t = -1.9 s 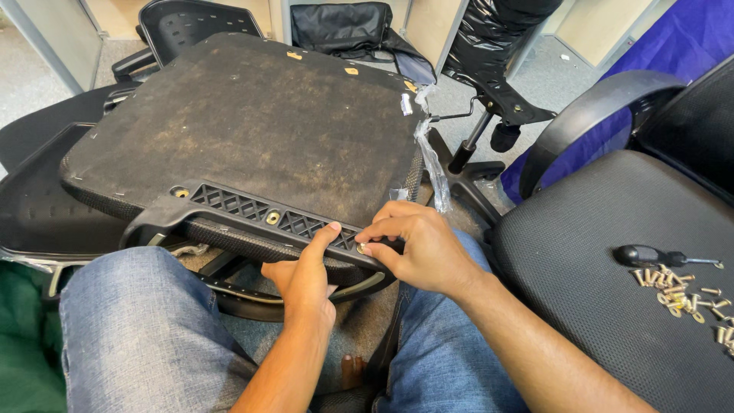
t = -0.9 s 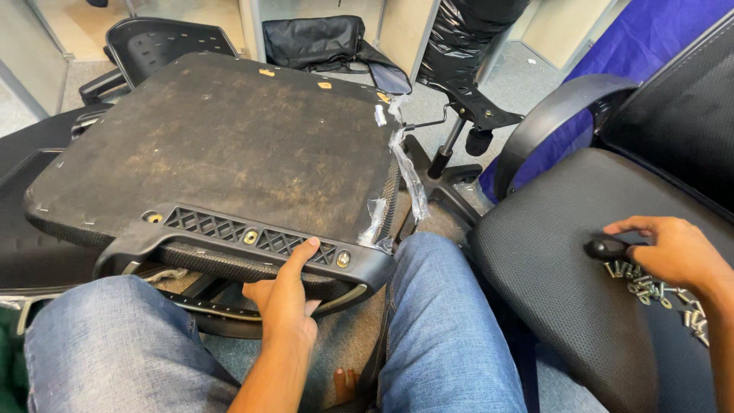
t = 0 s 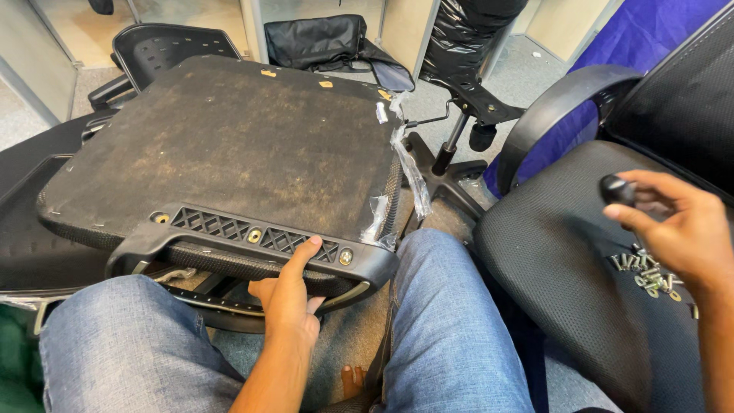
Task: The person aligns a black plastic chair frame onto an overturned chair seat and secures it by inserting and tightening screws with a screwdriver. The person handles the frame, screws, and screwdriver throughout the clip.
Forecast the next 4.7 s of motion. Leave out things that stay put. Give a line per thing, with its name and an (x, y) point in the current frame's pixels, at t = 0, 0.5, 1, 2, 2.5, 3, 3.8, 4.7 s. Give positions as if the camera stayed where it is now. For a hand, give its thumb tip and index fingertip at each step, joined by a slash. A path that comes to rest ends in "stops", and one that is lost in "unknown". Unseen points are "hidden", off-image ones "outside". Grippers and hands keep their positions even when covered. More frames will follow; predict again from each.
black-handled screwdriver: (637, 197) (723, 206) (700, 219) (720, 226) (727, 227) (730, 243) (719, 230) (491, 158)
right hand: (607, 210)/(619, 183) (693, 190)/(707, 183) (696, 199)/(705, 196) (702, 213)/(705, 216) (698, 229)/(675, 238) (713, 232)/(686, 241) (727, 213)/(710, 222) (472, 153)/(469, 128)

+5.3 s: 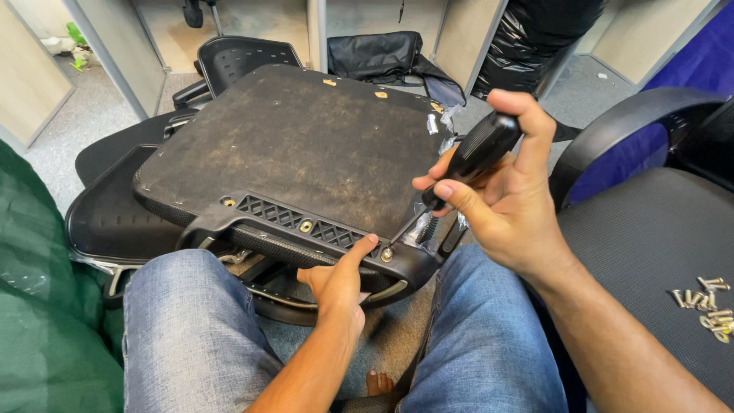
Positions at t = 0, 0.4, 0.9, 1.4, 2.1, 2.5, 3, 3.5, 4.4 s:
black-handled screwdriver: (455, 174) (448, 187) (428, 184) (430, 187) (440, 197) (423, 196) (409, 184) (410, 178) (426, 169)
right hand: (439, 184)/(494, 96) (436, 197)/(480, 125) (441, 195)/(446, 121) (440, 200)/(458, 127) (450, 201)/(461, 136) (434, 206)/(432, 125) (401, 174)/(400, 114) (398, 165)/(405, 105) (403, 151)/(405, 98)

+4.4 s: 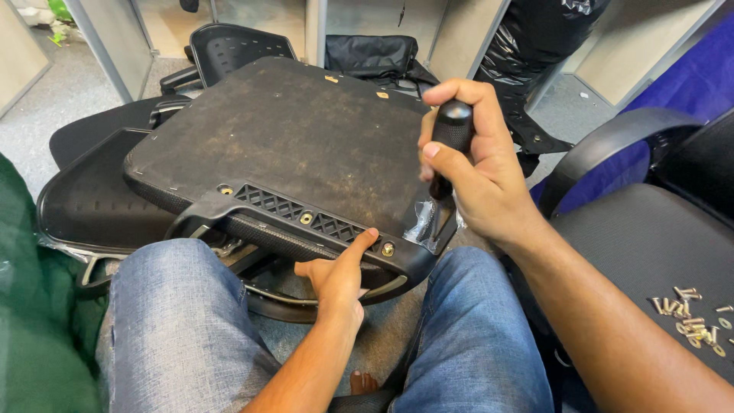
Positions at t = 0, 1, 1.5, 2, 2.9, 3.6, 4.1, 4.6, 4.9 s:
black-handled screwdriver: (445, 166) (401, 231) (408, 229) (405, 236) (401, 240) (410, 240) (460, 190) (445, 166) (438, 171)
left hand: (373, 232)/(322, 245) (375, 231)/(317, 249) (374, 229)/(314, 255) (372, 230)/(315, 253) (373, 230)/(316, 253) (374, 231)/(316, 254) (372, 231)/(312, 256) (387, 239)/(323, 251) (389, 241)/(327, 249)
right hand: (424, 147)/(429, 97) (387, 246)/(398, 239) (390, 246)/(403, 238) (396, 249)/(404, 244) (398, 253)/(393, 241) (401, 250)/(405, 244) (449, 159)/(440, 148) (461, 140)/(457, 94) (444, 158)/(443, 113)

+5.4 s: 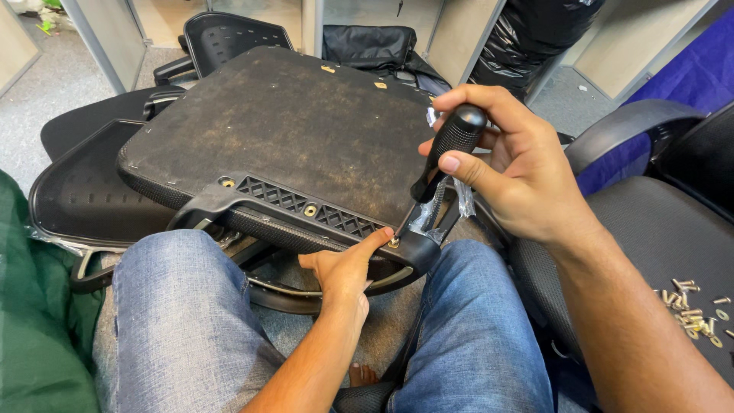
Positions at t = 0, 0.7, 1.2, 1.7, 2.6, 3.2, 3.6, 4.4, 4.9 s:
black-handled screwdriver: (438, 168) (431, 176) (424, 174) (425, 165) (410, 163) (411, 170) (409, 178) (426, 170) (426, 178)
left hand: (389, 229)/(323, 245) (388, 231)/(327, 241) (394, 245)/(352, 243) (390, 237)/(323, 242) (385, 235)/(327, 242) (389, 236)/(327, 243) (384, 233)/(325, 242) (385, 235)/(337, 243) (383, 232)/(334, 241)
right hand: (439, 164)/(439, 106) (406, 160)/(421, 107) (422, 167)/(416, 104) (432, 155)/(427, 92) (397, 147)/(394, 89) (390, 154)/(393, 93) (394, 167)/(398, 110) (415, 146)/(426, 101) (415, 162)/(439, 109)

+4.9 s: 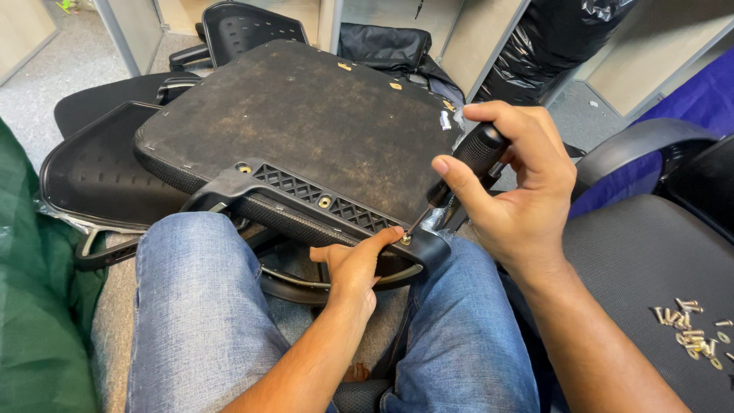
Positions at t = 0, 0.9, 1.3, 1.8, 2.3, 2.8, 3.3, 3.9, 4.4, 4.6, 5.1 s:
black-handled screwdriver: (453, 176) (446, 166) (445, 166) (455, 176) (453, 172) (468, 164) (457, 173) (480, 159) (397, 182) (393, 182) (393, 170)
left hand: (398, 229)/(347, 234) (398, 230)/(333, 244) (399, 232)/(334, 245) (396, 232)/(340, 241) (398, 231)/(359, 238) (404, 236)/(374, 236) (402, 233)/(349, 234) (403, 231)/(345, 235) (402, 233)/(345, 240) (377, 219)/(340, 241) (352, 211)/(351, 222)
right hand: (443, 159)/(472, 108) (454, 160)/(458, 85) (439, 159)/(450, 92) (436, 160)/(467, 118) (447, 154)/(468, 106) (477, 157)/(493, 85) (436, 164)/(465, 111) (481, 129)/(516, 85) (415, 205)/(432, 190) (410, 201)/(419, 182) (361, 241)/(366, 201)

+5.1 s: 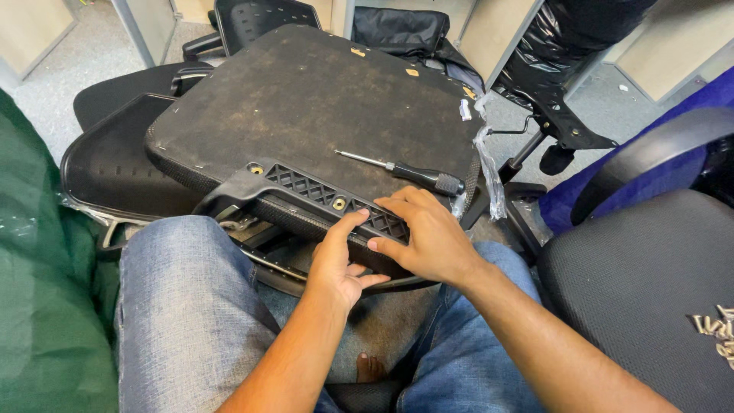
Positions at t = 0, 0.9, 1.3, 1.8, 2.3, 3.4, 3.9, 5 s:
left hand: (363, 213)/(362, 221) (365, 215)/(365, 221) (369, 211)/(362, 229) (373, 212)/(339, 237) (385, 216)/(340, 235) stops
right hand: (373, 245)/(378, 202) (377, 246)/(380, 204) (378, 241)/(385, 202) (376, 241)/(384, 203) (429, 245)/(429, 230) (419, 235)/(428, 230) (429, 241)/(435, 233) (422, 237)/(431, 234)

